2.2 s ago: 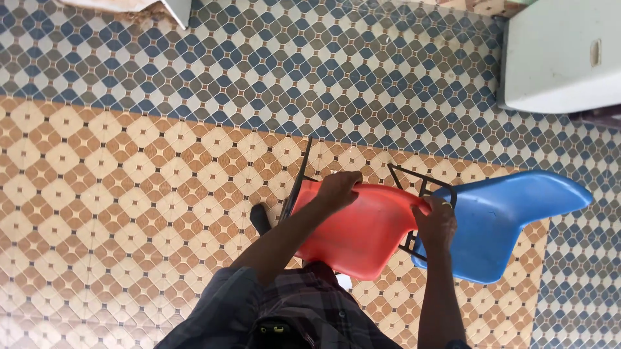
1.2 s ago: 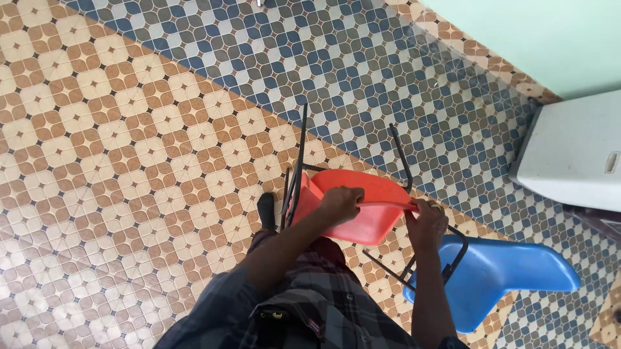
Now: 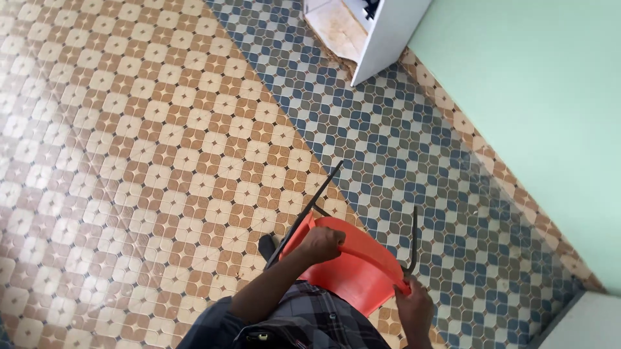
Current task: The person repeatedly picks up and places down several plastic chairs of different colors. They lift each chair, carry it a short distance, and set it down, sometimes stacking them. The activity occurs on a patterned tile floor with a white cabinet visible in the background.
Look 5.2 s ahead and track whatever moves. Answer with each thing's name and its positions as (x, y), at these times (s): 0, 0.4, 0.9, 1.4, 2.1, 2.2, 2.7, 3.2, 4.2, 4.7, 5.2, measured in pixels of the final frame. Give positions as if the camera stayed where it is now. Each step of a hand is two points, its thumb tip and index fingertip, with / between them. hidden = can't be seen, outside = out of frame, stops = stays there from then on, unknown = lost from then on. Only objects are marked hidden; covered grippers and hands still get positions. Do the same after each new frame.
red plastic chair: (349, 267) (327, 249) (298, 225) (235, 214) (149, 229) (134, 241) (81, 302) (48, 307) outside outside outside
left hand: (336, 248)/(336, 244) (306, 226)/(308, 224) (269, 214)/(270, 207) (207, 215)/(200, 213) (141, 251)/(130, 256) (130, 269)/(117, 276) (115, 344)/(109, 347) (94, 335)/(79, 345) outside outside outside
right hand: (396, 287)/(405, 278) (374, 253)/(383, 243) (345, 223)/(350, 208) (294, 180)/(290, 169) (173, 170)/(163, 163) (155, 181)/(145, 176) (49, 259)/(42, 269) (22, 252)/(10, 259) outside outside outside

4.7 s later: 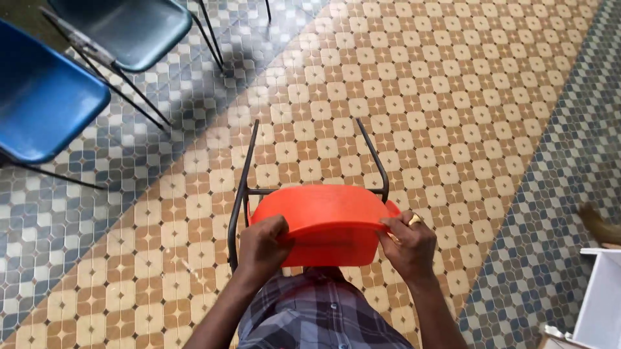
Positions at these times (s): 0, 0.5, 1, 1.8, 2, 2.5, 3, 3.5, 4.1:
red plastic chair: (320, 227) (377, 114) (394, 57) outside outside outside outside outside outside
left hand: (289, 236)/(280, 232) (340, 129)/(334, 119) (364, 73)/(359, 63) outside outside outside outside outside outside
right hand: (378, 228)/(382, 220) (420, 124)/(428, 111) (435, 72)/(442, 60) outside outside outside outside outside outside

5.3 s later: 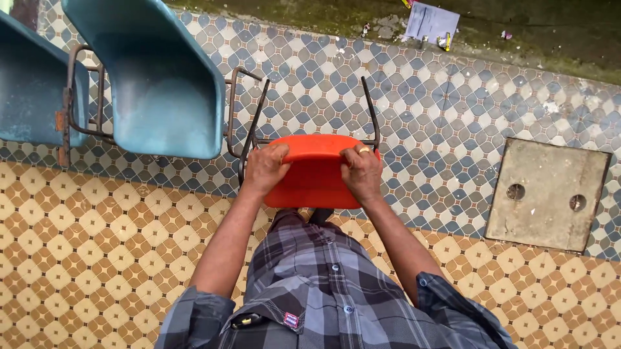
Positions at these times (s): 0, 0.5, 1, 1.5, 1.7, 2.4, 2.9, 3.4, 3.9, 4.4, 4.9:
red plastic chair: (315, 173) (313, 131) (314, 105) (326, 95) stops
left hand: (286, 160)/(282, 154) (293, 88)/(280, 74) (298, 46)/(285, 26) (295, 32)/outside (282, 39)/(298, 0) (279, 135)/(267, 105) (269, 153)/(254, 128) (317, 173)/(309, 142) (297, 226)/(271, 207) (201, 293)/(159, 292) outside
right hand: (347, 161)/(344, 154) (346, 87)/(346, 70) (345, 45)/(348, 24) (359, 37)/(364, 6) (360, 40)/(363, 2) (323, 71)/(324, 33) (298, 159)/(298, 137) (321, 170)/(323, 144) (323, 210)/(320, 186) (213, 279)/(193, 256) outside

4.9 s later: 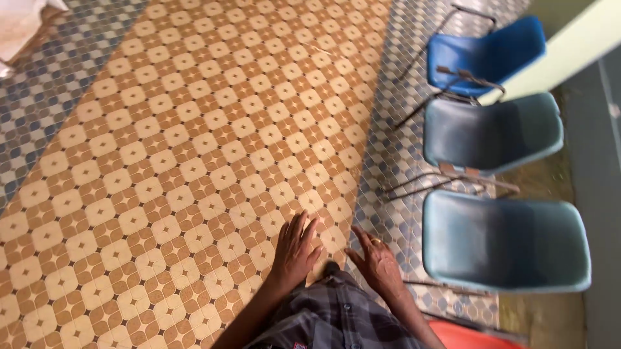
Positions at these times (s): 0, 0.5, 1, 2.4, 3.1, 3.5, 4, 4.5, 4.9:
left hand: (321, 247)/(315, 217) (272, 182)/(254, 155) (255, 101)/(237, 75) outside outside outside outside outside outside
right hand: (347, 252)/(355, 225) (291, 173)/(291, 151) (265, 99)/(262, 76) outside outside outside outside outside outside

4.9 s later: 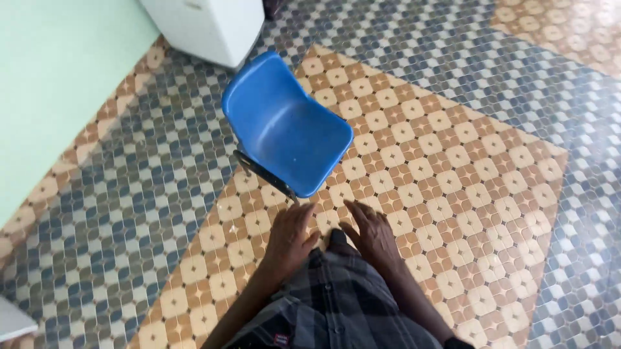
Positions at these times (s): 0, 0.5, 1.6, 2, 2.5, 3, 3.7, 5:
blue plastic chair: (283, 130) (283, 130) (288, 130) (292, 132) (302, 134) (314, 139) (274, 136) (165, 235)
left hand: (318, 232)/(312, 203) (294, 159)/(278, 138) (250, 99)/(226, 84) (248, 96)/(223, 83) (249, 97)/(242, 89) (278, 108)/(267, 108) (249, 125)/(243, 132) (126, 243)/(127, 258)
right hand: (341, 226)/(347, 201) (314, 144)/(310, 121) (258, 74)/(240, 57) (263, 79)/(245, 66) (277, 70)/(267, 62) (293, 73)/(288, 66) (262, 83)/(256, 76) (81, 205)/(59, 208)

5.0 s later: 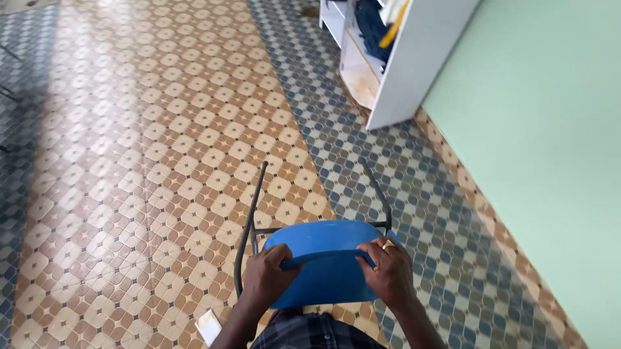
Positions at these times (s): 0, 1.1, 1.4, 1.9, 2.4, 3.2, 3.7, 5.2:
blue plastic chair: (325, 264) (244, 140) (234, 104) (205, 62) (165, 28) outside outside outside
left hand: (302, 267)/(287, 261) (233, 140)/(220, 140) (220, 112)/(209, 110) (196, 73)/(183, 73) (156, 32)/(145, 32) outside outside outside
right hand: (357, 258)/(361, 247) (275, 121)/(272, 108) (256, 85)/(251, 73) (221, 44)/(215, 33) (186, 13)/(181, 3) outside outside outside

